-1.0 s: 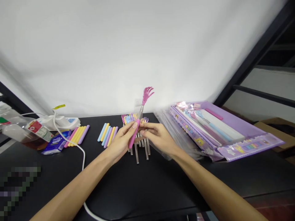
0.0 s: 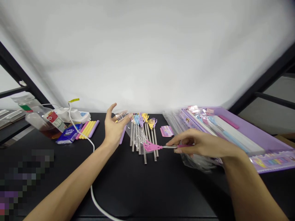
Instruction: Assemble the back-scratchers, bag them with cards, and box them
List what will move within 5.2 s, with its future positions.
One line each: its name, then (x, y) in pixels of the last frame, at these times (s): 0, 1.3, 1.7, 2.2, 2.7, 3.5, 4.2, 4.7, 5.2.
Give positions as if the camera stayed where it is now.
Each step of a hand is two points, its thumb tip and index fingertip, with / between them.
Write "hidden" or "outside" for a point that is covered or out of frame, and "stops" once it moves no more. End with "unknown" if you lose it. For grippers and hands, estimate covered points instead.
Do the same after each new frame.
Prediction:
pink back-scratcher: (169, 147) (160, 133) (157, 131) (159, 133) (160, 132) (147, 126) (136, 116) (134, 115) (141, 116)
clear plastic bag: (129, 126) hidden (118, 117) (117, 118) (117, 120) (126, 113) (134, 114) (134, 115) (140, 114)
right hand: (176, 150)/(167, 146) (163, 137)/(159, 133) (160, 134)/(156, 132) (163, 136)/(160, 133) (162, 135)/(160, 135) (165, 143)/(163, 135) (154, 140)/(159, 136) (161, 141)/(157, 139) (154, 138)/(159, 132)

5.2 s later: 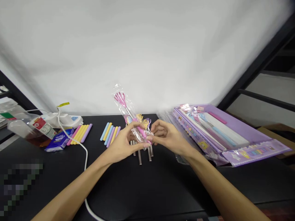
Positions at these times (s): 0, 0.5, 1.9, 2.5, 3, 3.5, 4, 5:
pink back-scratcher: (133, 117) (136, 125) (148, 176) (149, 179) (149, 181) (149, 181) (149, 179) (147, 182)
clear plastic bag: (132, 115) (133, 121) (149, 174) (151, 175) (150, 176) (150, 177) (150, 175) (147, 177)
small pink label card: hidden hidden (160, 129) (160, 128) (160, 127) (160, 127) (160, 116) (146, 125)
left hand: (148, 141)/(145, 130) (140, 129)/(138, 119) (146, 138)/(142, 131) (147, 142)/(144, 120) (148, 143)/(145, 122) (147, 143)/(144, 121) (148, 142)/(142, 118) (150, 143)/(140, 116)
right hand: (147, 139)/(151, 132) (149, 146)/(154, 143) (162, 130)/(163, 126) unknown

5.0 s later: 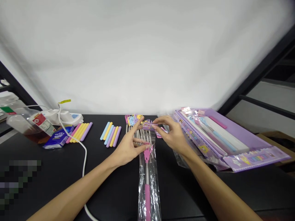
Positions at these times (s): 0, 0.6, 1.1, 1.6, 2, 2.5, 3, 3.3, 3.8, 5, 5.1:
pink back-scratcher: (147, 184) (148, 183) (148, 181) (149, 182) (151, 182) (194, 142) (224, 132) (220, 135) (212, 134) stops
clear plastic bag: (148, 179) (149, 179) (149, 177) (150, 177) (152, 177) (191, 138) (223, 129) (219, 134) (211, 132) stops
small pink label card: (148, 126) (148, 131) (146, 132) (148, 132) (148, 132) (161, 102) (203, 104) hidden hidden hidden hidden
purple claw with telescopic metal rod: hidden hidden hidden hidden hidden hidden (153, 134) (153, 134) (153, 134) (152, 124) (153, 124)
left hand: (151, 145)/(142, 117) (150, 144)/(142, 117) (150, 142)/(138, 113) (151, 142)/(138, 115) (152, 142)/(140, 117) (170, 110)/(156, 91) (216, 133)/(211, 129) (211, 133)/(207, 129) (146, 122)/(146, 123) (119, 132)/(119, 132) (119, 134)/(121, 130)
right hand: (154, 126)/(154, 123) (151, 128)/(150, 127) (148, 133)/(147, 127) (152, 129)/(151, 126) (152, 130)/(152, 121) (183, 135)/(185, 132) (213, 122)/(211, 120) (211, 126)/(211, 126) (161, 125)/(160, 124) (149, 125)/(151, 118) (152, 117)/(153, 121)

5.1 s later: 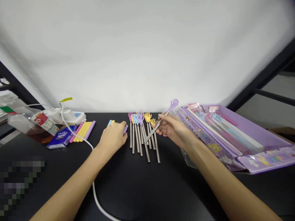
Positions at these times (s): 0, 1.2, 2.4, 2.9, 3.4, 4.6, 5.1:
purple claw with telescopic metal rod: (160, 122) (176, 122) (164, 116) (164, 114) (163, 114) (160, 119) (160, 118)
purple handle grip: (124, 131) (148, 130) hidden hidden (102, 136) (56, 145) (59, 139)
left hand: (124, 133)/(125, 129) (147, 133)/(151, 126) (144, 128)/(142, 125) (141, 126)/(140, 124) (137, 123)/(134, 123) (140, 122)/(143, 119) (144, 123)/(145, 120)
right hand: (159, 115)/(160, 119) (167, 112)/(166, 129) (170, 109)/(170, 115) (168, 109)/(164, 115) (181, 102)/(181, 110) (177, 108)/(169, 116) (225, 98)/(214, 107)

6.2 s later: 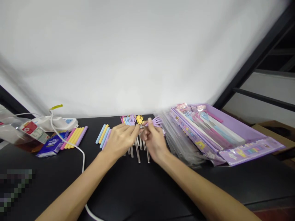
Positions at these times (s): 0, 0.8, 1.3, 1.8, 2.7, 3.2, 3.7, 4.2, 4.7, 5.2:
purple claw with telescopic metal rod: (148, 123) (153, 116) (147, 117) (149, 118) (161, 117) (166, 114) (163, 115) (159, 116) (154, 117) (149, 119)
purple handle grip: (90, 129) (106, 129) (95, 131) (69, 134) (94, 125) (131, 122) (126, 123) (101, 127) (90, 125) (62, 124)
left hand: (139, 128)/(137, 127) (129, 124)/(129, 121) (128, 123)/(129, 121) (127, 123)/(129, 121) (126, 124)/(126, 120) (131, 125)/(128, 122) (128, 123)/(127, 123) (129, 122)/(129, 123) (125, 120)/(124, 121) (120, 120)/(124, 117)
right hand: (154, 113)/(149, 123) (167, 104)/(165, 113) (184, 100)/(176, 112) (192, 101)/(181, 112) (204, 98)/(197, 111) (173, 103)/(172, 112) (167, 106)/(168, 115) (187, 99)/(182, 110) (195, 99)/(184, 112) (200, 103)/(194, 114)

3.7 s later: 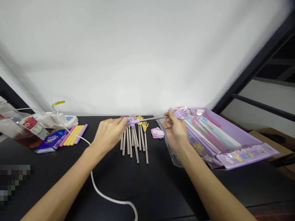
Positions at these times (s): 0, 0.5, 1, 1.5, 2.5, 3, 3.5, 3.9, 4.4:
purple claw with telescopic metal rod: (164, 117) (160, 117) (154, 118) (150, 120) (158, 119) (156, 122) (158, 122) (145, 114) (150, 118)
purple handle grip: (126, 123) (102, 126) (91, 123) (65, 121) (117, 127) (134, 128) (137, 133) (134, 131) (138, 134)
left hand: (129, 124)/(128, 123) (130, 123)/(130, 123) (126, 120)/(125, 121) (121, 119)/(125, 117) (127, 125)/(126, 121) (139, 131)/(135, 128) (142, 130)/(139, 141) (142, 128)/(141, 126) (146, 132)/(144, 130)
right hand: (168, 109)/(168, 117) (188, 102)/(182, 113) (195, 103)/(184, 115) (200, 107)/(193, 117) (187, 105)/(181, 114) (155, 115)/(154, 121) (160, 115)/(156, 119) (173, 123)/(172, 116) (180, 127)/(175, 123)

